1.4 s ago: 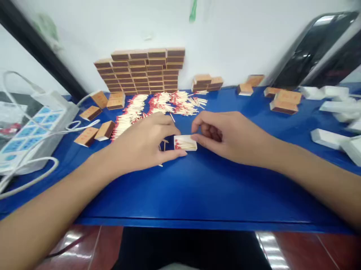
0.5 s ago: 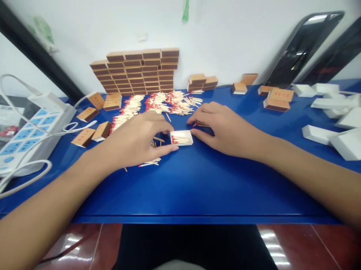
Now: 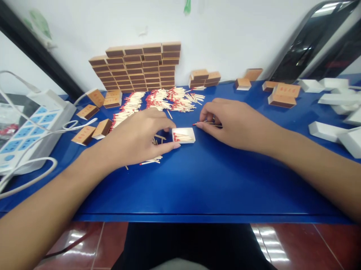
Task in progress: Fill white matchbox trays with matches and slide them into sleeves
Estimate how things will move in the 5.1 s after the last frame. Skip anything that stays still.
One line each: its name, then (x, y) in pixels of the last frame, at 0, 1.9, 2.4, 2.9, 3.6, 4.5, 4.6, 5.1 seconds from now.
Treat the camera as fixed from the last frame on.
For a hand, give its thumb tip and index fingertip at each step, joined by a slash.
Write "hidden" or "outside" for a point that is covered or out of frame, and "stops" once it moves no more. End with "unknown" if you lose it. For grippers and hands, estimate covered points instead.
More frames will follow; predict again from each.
red-tipped matchstick: (197, 124) (199, 131) (198, 131) (198, 136) (195, 130) (184, 124) (183, 127) (186, 126)
right hand: (200, 124)/(204, 123) (200, 136)/(204, 131) (197, 134)/(204, 133) (200, 137)/(211, 138) (197, 130)/(200, 133) (176, 136)/(184, 139) stops

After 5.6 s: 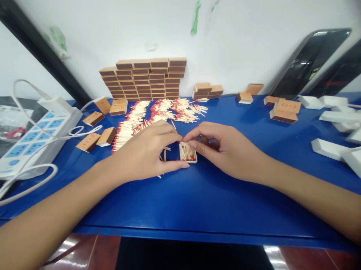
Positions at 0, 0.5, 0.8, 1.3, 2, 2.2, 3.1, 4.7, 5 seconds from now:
white matchbox tray with matches: (188, 152) (186, 151) (186, 151) (186, 151) (181, 143) (185, 143) stops
left hand: (191, 166)/(185, 148) (192, 165)/(186, 147) (193, 166)/(184, 148) (190, 165)/(184, 146) (187, 159)/(185, 140) (181, 149)/(187, 144) (180, 149)/(183, 144) (190, 167)/(180, 154) (184, 154)/(179, 146)
right hand: (189, 141)/(186, 145) (189, 144)/(188, 143) (189, 148)/(185, 149) (194, 143)/(186, 143) (194, 144)/(190, 147) (196, 141)/(190, 141) (196, 146)/(190, 148) (193, 144)/(192, 144) (195, 146)/(191, 148)

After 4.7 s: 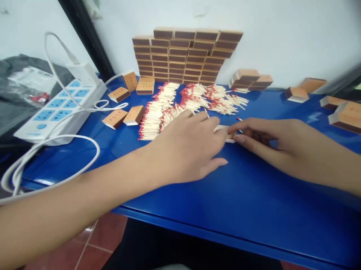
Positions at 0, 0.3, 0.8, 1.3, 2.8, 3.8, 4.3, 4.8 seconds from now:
white matchbox tray with matches: (226, 134) (224, 134) (221, 138) (221, 142) (221, 142) (223, 133) (218, 134) (220, 135)
brown matchbox sleeve: (297, 94) (297, 94) (297, 94) (297, 94) (297, 94) (297, 94) (297, 94) (296, 107)
left hand: (225, 162)/(213, 146) (221, 147)/(214, 137) (226, 146)/(223, 140) (226, 150)/(220, 139) (223, 152)/(218, 136) (218, 145)/(210, 134) (210, 138)/(218, 125) (222, 145)/(221, 127)
right hand: (235, 136)/(228, 137) (237, 140)/(227, 141) (229, 143)/(228, 148) (232, 140)/(230, 145) (230, 142)/(230, 149) (336, 76)/(336, 86) (311, 89)/(309, 90) (285, 99)/(282, 88)

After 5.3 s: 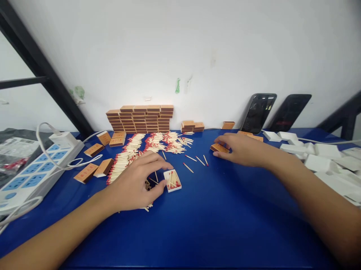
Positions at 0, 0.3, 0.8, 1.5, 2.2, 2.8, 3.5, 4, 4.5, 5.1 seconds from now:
brown matchbox sleeve: (220, 149) (221, 149) (223, 151) (223, 151) (223, 151) (223, 151) (223, 151) (223, 151) (223, 151) (210, 158)
red-tipped matchstick: (191, 158) (191, 158) (191, 158) (188, 163) (177, 177) hidden hidden hidden hidden hidden
red-tipped matchstick: (201, 161) (201, 161) (201, 161) (201, 161) (201, 161) (201, 161) (201, 161) (192, 162) hidden hidden
left hand: (166, 178)/(174, 169) (170, 188)/(177, 170) (174, 194)/(174, 174) (170, 187)/(170, 175) (171, 188)/(168, 178) (171, 184)/(168, 176) (171, 184)/(168, 176) (171, 184)/(168, 175) (171, 185)/(169, 176) (171, 184)/(171, 171)
right hand: (214, 150)/(215, 147) (200, 154)/(204, 153) (188, 160)/(191, 162) (191, 159)/(195, 162) (182, 174)/(186, 180) (207, 151)/(214, 154) (207, 158)/(210, 161) (195, 161)/(201, 168) (185, 168)/(188, 172) (208, 163)/(212, 156)

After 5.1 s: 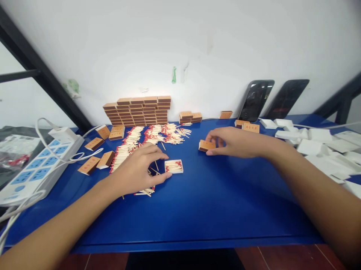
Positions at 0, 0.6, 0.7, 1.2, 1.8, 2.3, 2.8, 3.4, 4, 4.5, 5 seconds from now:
white matchbox tray with matches: (174, 167) (170, 160) (170, 159) hidden hidden hidden hidden hidden hidden hidden hidden
brown matchbox sleeve: (207, 146) (185, 156) (185, 157) (173, 160) (178, 147) (194, 111) stops
white matchbox tray: hidden hidden hidden hidden hidden hidden hidden (282, 118) (215, 128) (183, 155) (173, 166)
left hand: (171, 172)/(170, 160) (168, 167)/(166, 159) (168, 164)/(165, 159) (173, 174)/(171, 157) (166, 162)/(164, 151) (159, 152)/(160, 151) (160, 154)/(162, 153) (149, 142)/(150, 141) (158, 152)/(160, 151) (187, 158)/(182, 151) (183, 173)/(179, 155)
right hand: (205, 151)/(209, 145) (187, 165)/(184, 157) (186, 164)/(183, 156) (175, 171)/(169, 158) (179, 156)/(174, 143) (196, 114)/(194, 109) (195, 122)/(197, 123) (273, 118)/(279, 118) (211, 133)/(210, 127) (185, 164)/(182, 153) (187, 126)/(184, 125)

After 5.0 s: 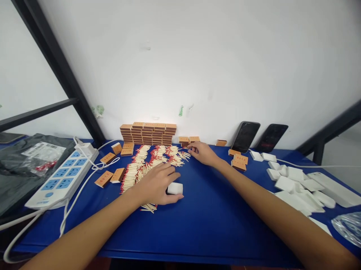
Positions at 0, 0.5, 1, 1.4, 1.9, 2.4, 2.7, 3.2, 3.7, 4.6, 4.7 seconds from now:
white matchbox tray: (175, 188) (176, 190) (177, 184) (178, 180) (180, 178) (180, 179) (180, 178) (179, 177) (179, 173) (183, 182) (183, 182)
red-tipped matchstick: hidden hidden hidden hidden hidden hidden hidden (194, 154) (185, 165) hidden hidden
left hand: (183, 196)/(180, 180) (175, 196)/(171, 187) (175, 189)/(171, 183) (175, 186)/(172, 179) (178, 184)/(173, 178) (179, 184)/(174, 178) (178, 183)/(174, 178) (178, 181)/(173, 176) (178, 178)/(174, 173) (181, 186)/(177, 181) (182, 187)/(177, 181)
right hand: (189, 151)/(187, 149) (190, 152)/(191, 154) (192, 149)/(192, 151) (184, 174)/(186, 176) (183, 170)/(184, 174) (193, 150)/(189, 149) (193, 150)/(191, 150) (197, 154)/(199, 157) (190, 165)/(191, 167) (184, 166)/(184, 163) (182, 165)/(182, 164)

